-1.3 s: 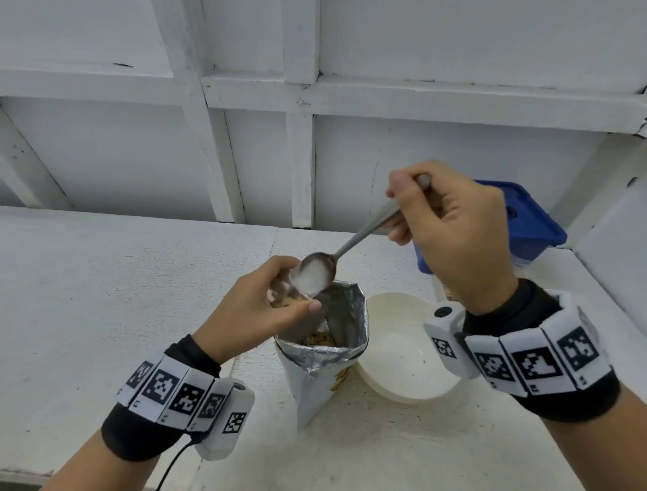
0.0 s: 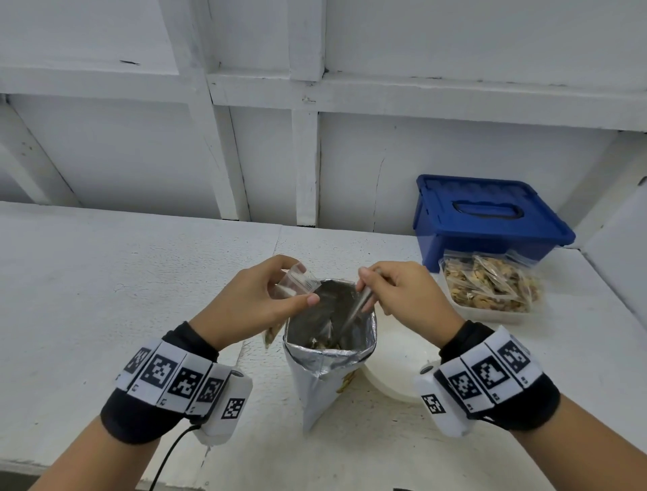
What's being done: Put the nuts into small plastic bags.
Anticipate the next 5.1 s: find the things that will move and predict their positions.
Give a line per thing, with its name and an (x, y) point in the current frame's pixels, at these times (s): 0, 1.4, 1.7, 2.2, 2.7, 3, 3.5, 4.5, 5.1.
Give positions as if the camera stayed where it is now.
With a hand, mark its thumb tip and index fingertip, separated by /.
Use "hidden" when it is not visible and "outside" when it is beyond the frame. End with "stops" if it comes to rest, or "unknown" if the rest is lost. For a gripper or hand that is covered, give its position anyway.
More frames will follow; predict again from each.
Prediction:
metal spoon: (354, 312) (363, 276) (361, 251) (341, 323) (353, 322) (364, 315) (396, 285) (368, 232) (435, 334)
small clear plastic bag of nuts: (288, 297) (312, 304) (291, 298) (279, 301) (282, 302) (281, 303) (289, 308) (278, 295) (296, 261)
left hand: (325, 296)/(310, 270) (339, 327)/(330, 283) (329, 305)/(314, 274) (311, 305)/(302, 284) (314, 301)/(306, 282) (318, 304)/(308, 279) (316, 330)/(310, 282) (307, 303)/(302, 272) (335, 258)/(319, 237)
right hand: (359, 267)/(354, 291) (408, 208)/(395, 233) (406, 168)/(389, 188) (341, 292)/(336, 298) (343, 283)/(340, 307) (403, 253)/(392, 277) (461, 226)/(440, 248) (432, 143)/(407, 168) (475, 295)/(467, 306)

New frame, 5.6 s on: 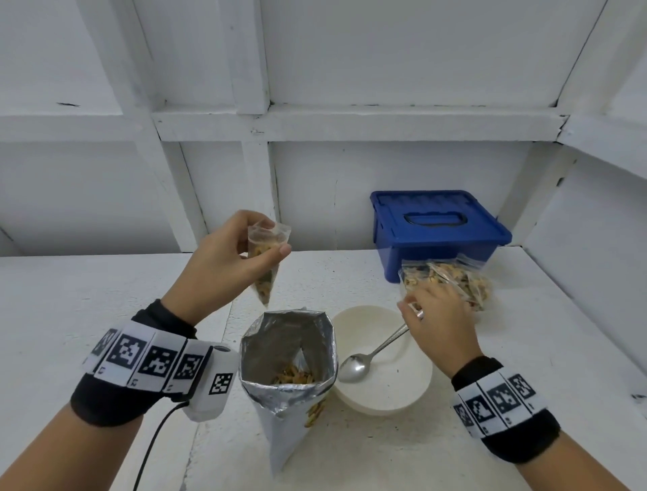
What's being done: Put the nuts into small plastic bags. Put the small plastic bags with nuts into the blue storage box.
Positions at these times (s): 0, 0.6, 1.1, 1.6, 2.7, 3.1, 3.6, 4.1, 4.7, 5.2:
metal spoon: (378, 349) (349, 362) stops
small clear plastic bag of nuts: (265, 260) (308, 255) (340, 256) (468, 252) hidden hidden hidden hidden hidden hidden
mixed nuts foil pouch: (287, 390) (287, 390) (287, 390) (287, 390) (285, 387) (291, 336) (300, 295) (291, 303) (297, 283) (270, 254)
left hand: (290, 248)/(278, 223) (300, 225)/(302, 224) (276, 236)/(283, 234) (238, 326)/(242, 310) (241, 341)/(240, 314) (250, 300)/(251, 293) (285, 276)/(284, 278) (283, 270)/(279, 273) (259, 272)/(259, 273) (216, 232)/(218, 236)
right hand: (399, 301)/(404, 301) (313, 262)/(307, 254) (360, 230)/(350, 228) (479, 248)/(477, 244) (292, 405)/(298, 389) (291, 301)/(300, 311) (308, 238)/(311, 258) (284, 259)/(307, 248) (316, 217)/(324, 241) (306, 260)/(306, 248)

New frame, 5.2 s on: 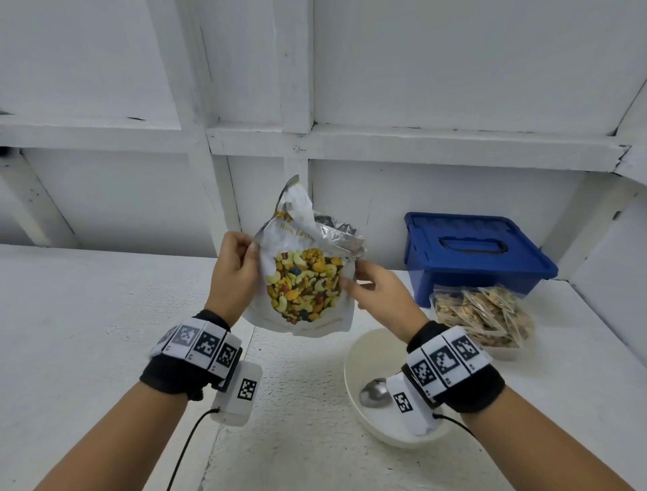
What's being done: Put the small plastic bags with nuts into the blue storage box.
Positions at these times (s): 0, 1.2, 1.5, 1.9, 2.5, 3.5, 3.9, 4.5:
mixed nuts foil pouch: (303, 268) (297, 281) (298, 297) (299, 297) (283, 283) (320, 301) (320, 297) (326, 302)
left hand: (255, 243)/(257, 247) (288, 217)/(283, 221) (313, 232)/(301, 230) (303, 229)/(302, 230) (274, 195)/(275, 200) (274, 267)/(280, 277) (259, 239)/(266, 246) (272, 254)/(278, 261)
right hand: (338, 277)/(338, 265) (316, 278)/(324, 287) (320, 283)/(328, 294) (319, 290)/(317, 289) (317, 285)/(321, 293) (364, 272)/(358, 275) (378, 271)/(369, 276) (379, 254)/(373, 254)

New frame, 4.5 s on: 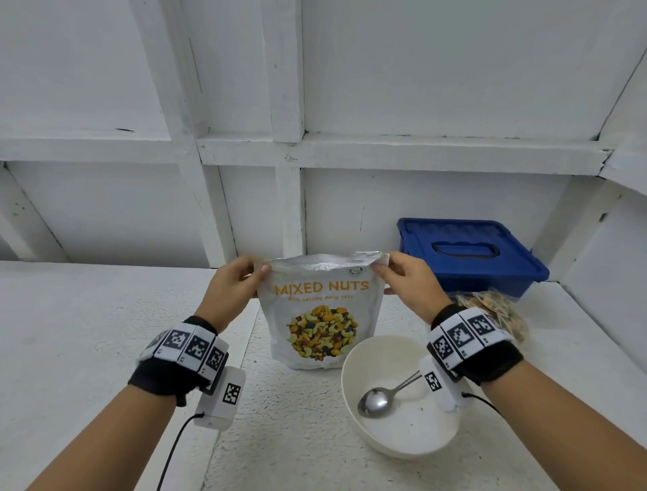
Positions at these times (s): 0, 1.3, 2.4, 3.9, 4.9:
metal spoon: (397, 389) (397, 389) (397, 389) (397, 389) (339, 316)
mixed nuts foil pouch: (321, 311) (324, 318) (321, 321) (322, 311) (299, 242)
white bowl: (401, 395) (401, 395) (401, 395) (401, 395) (325, 308)
left hand: (266, 265)/(271, 271) (279, 265)/(282, 265) (299, 267)/(295, 277) (278, 264)/(272, 249) (261, 205)/(268, 206)
right hand: (373, 261)/(367, 262) (368, 263)/(364, 261) (350, 264)/(350, 267) (446, 354)/(458, 343) (372, 310)/(368, 320)

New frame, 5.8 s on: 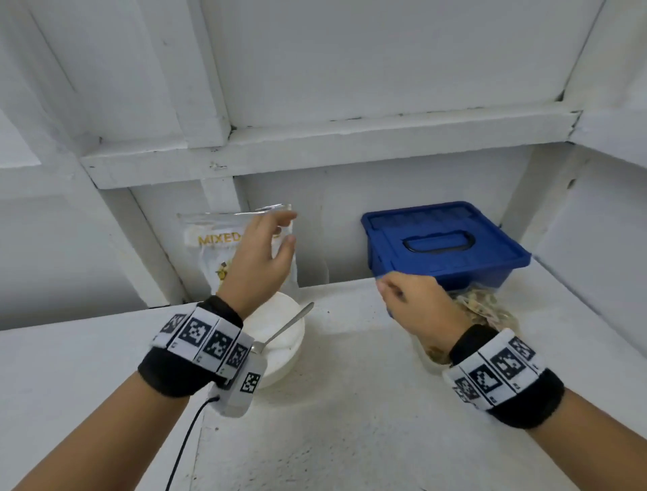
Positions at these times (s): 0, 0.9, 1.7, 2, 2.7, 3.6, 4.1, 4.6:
blue storage box: (450, 278) (437, 265) (420, 379) outside outside outside outside outside
blue lid with black handle: (441, 242) (439, 241) (400, 279) (338, 463) outside (631, 475) outside (535, 489)
left hand: (291, 233)/(294, 213) (386, 243)/(377, 245) (252, 270)/(268, 272) (197, 442)/(213, 443) (207, 483)/(228, 455) (213, 452)/(229, 405) stops
right hand: (380, 282)/(377, 289) (510, 236)/(504, 247) (538, 244)/(521, 254) (481, 432)/(476, 449) outside outside/(587, 447) outside outside/(513, 458)

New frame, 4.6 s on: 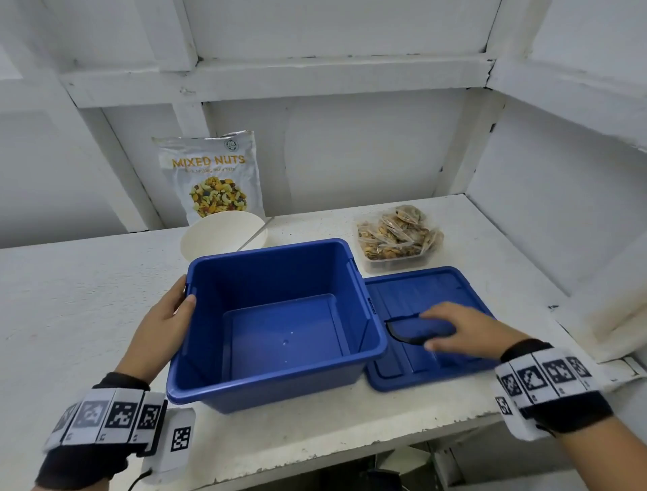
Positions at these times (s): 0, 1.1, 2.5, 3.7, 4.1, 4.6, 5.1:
blue lid with black handle: (427, 326) (410, 268) stops
small clear plastic bag of nuts: hidden (324, 238) (288, 247) (294, 260) (303, 264) (319, 290) (317, 286)
small clear plastic bag of nuts: hidden hidden hidden (395, 197) (395, 197) (405, 214) (406, 199)
left hand: (191, 291)/(201, 267) (226, 233)/(236, 219) (270, 227)/(276, 224) (294, 231)/(295, 236) (306, 231)/(304, 239) (316, 269)/(315, 274) (311, 261)/(311, 261)
right hand: (424, 346)/(417, 313) (335, 202)/(335, 207) (302, 219)/(299, 223) (298, 237)/(297, 239) (310, 238)/(308, 242) (408, 226)/(407, 211) (421, 189)/(420, 190)

